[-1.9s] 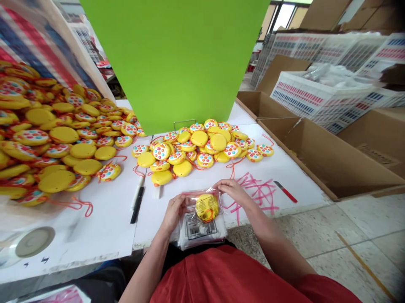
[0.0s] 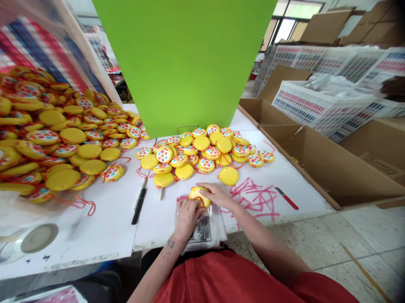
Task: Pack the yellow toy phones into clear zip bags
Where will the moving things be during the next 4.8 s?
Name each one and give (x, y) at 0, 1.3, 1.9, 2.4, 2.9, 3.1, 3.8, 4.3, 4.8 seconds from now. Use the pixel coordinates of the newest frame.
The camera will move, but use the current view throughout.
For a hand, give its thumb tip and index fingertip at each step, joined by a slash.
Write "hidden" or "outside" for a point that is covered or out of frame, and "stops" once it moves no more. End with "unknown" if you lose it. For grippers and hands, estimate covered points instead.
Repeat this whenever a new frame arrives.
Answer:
yellow toy phone: (200, 196) (202, 224) (205, 220) (206, 218) (204, 216) (204, 216) (202, 215) (204, 213) (206, 214)
pink peel-off strip: hidden (197, 198) (211, 193) (221, 189) hidden hidden hidden hidden hidden
left hand: (202, 207)/(200, 205) (190, 198)/(187, 191) (196, 200)/(197, 196) (193, 199)/(196, 198) (195, 203)/(193, 201) (194, 202)/(192, 203) (191, 203)/(191, 194) (188, 205)/(189, 206) (188, 202)/(188, 212)
right hand: (200, 191)/(195, 184) (206, 192)/(203, 181) (199, 195)/(191, 187) (232, 183)/(229, 180) (274, 177)/(273, 168) (247, 175)/(242, 170) (212, 194)/(208, 184) (217, 195)/(215, 194) (212, 193)/(207, 185)

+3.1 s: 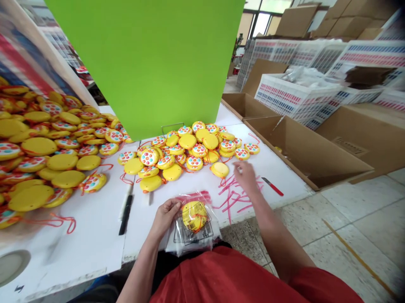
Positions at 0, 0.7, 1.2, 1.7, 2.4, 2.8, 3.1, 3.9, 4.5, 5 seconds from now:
yellow toy phone: (194, 216) (194, 215) (195, 213) (197, 213) (282, 148) hidden hidden hidden hidden hidden
clear zip bag: (195, 216) (195, 217) (195, 215) (197, 217) (282, 147) hidden hidden hidden hidden hidden
yellow toy phone: (220, 169) (220, 169) (220, 169) (220, 169) (219, 169) (209, 179) (204, 182) (190, 204) (192, 208) (192, 218)
left hand: (183, 204)/(182, 204) (181, 205)/(181, 195) (178, 207)/(180, 207) (178, 205)/(178, 214) (192, 209)/(190, 207) (190, 206)/(189, 209) (191, 206)/(188, 195) (192, 208)/(189, 209) (192, 205)/(190, 207) (180, 201)/(179, 196)
right hand: (235, 170)/(230, 166) (202, 193)/(197, 183) (207, 192)/(204, 192) (201, 192)/(197, 184) (220, 167)/(223, 158) (209, 181)/(209, 171) (206, 187)/(208, 170) (181, 194)/(177, 194) (200, 194)/(192, 187) (199, 187)/(194, 179)

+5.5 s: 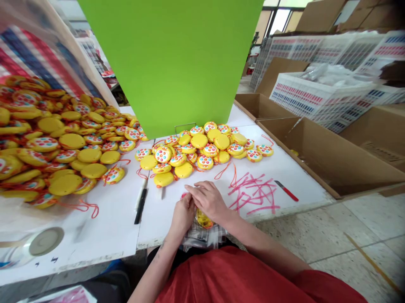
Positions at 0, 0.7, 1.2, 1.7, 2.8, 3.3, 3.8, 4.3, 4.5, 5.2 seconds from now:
yellow toy phone: (204, 216) (208, 215) (206, 214) (206, 213) (205, 212) (206, 210) (207, 212) (299, 130) (301, 151) hidden
clear zip bag: (203, 217) (207, 215) (207, 213) (207, 213) (206, 213) (206, 212) (207, 214) (298, 130) (301, 150) hidden
yellow toy phone: (254, 155) (254, 155) (254, 155) (254, 155) (254, 155) (254, 155) (254, 155) (254, 155) (254, 153) (238, 169)
pink peel-off strip: (215, 187) (234, 180) hidden hidden hidden hidden hidden hidden hidden hidden
left hand: (195, 199)/(199, 200) (196, 198)/(198, 197) (195, 197)/(196, 197) (195, 197)/(196, 196) (194, 200)/(195, 202) (191, 199)/(194, 194) (191, 198)/(188, 210) (203, 206)/(203, 202) (203, 204)/(201, 202) (202, 203)/(200, 191)
right hand: (194, 195)/(183, 187) (240, 172)/(236, 170) (262, 169)/(261, 160) (286, 183)/(285, 170) (226, 185)/(223, 186) (217, 190)/(212, 188) (217, 194)/(214, 195) (272, 148)/(279, 135) (248, 155)/(255, 146) (240, 174)/(241, 165)

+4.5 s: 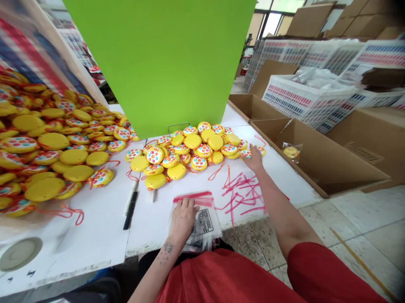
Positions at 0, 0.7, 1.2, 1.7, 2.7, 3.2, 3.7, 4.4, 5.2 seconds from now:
yellow toy phone: (247, 154) (231, 170) (197, 192) (196, 205) (198, 223) (197, 221) stops
left hand: (196, 207)/(194, 205) (195, 206)/(193, 193) (195, 206)/(196, 205) (194, 204)/(193, 204) (190, 204)/(188, 208) (187, 201)/(185, 205) (190, 203)/(190, 204) unknown
right hand: (242, 156)/(248, 147) (233, 176)/(234, 166) (199, 193)/(197, 183) (205, 188)/(203, 188) (193, 192)/(191, 183) (212, 175)/(212, 171) (250, 164)/(252, 158) (209, 193)/(207, 192) (177, 202)/(167, 197)

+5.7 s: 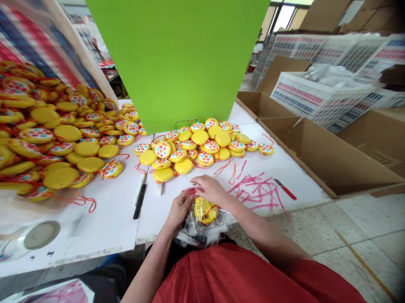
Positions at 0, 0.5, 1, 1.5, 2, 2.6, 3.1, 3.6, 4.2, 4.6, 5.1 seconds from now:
yellow toy phone: (206, 210) (205, 212) (206, 210) (206, 210) (206, 210) (205, 209) (205, 209) (205, 209) (207, 206) (208, 205) (296, 129)
clear zip bag: (206, 212) (205, 214) (207, 210) (206, 210) (207, 210) (205, 210) (206, 209) (206, 210) (207, 208) (207, 207) (296, 130)
pink peel-off strip: (191, 192) (186, 193) (243, 169) (243, 171) (242, 173) hidden hidden hidden hidden hidden hidden
left hand: (196, 196)/(197, 190) (195, 197)/(197, 198) (196, 196)/(198, 193) (197, 198)/(197, 197) (196, 197)/(197, 197) (196, 197)/(196, 192) (195, 197)/(196, 192) (195, 197)/(196, 193) (190, 201)/(191, 203) (191, 194)/(191, 204) (204, 202)/(202, 199)
right hand: (199, 187)/(193, 182) (191, 190)/(187, 189) (249, 166)/(247, 164) (252, 167)/(247, 163) (242, 168)/(240, 168) (225, 182)/(223, 180) (279, 168)/(273, 163) (212, 189)/(213, 194) (220, 189)/(218, 190) (219, 186)/(215, 180) (238, 160)/(235, 152)

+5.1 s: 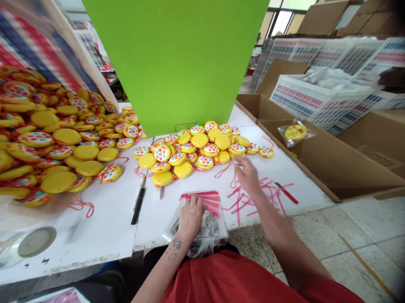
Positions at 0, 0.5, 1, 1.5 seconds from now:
yellow toy phone: (205, 162) (202, 171) (212, 171) (201, 184)
right hand: (237, 163)/(234, 155) (195, 179)/(199, 166) (214, 179)/(208, 168) (205, 185)/(206, 175)

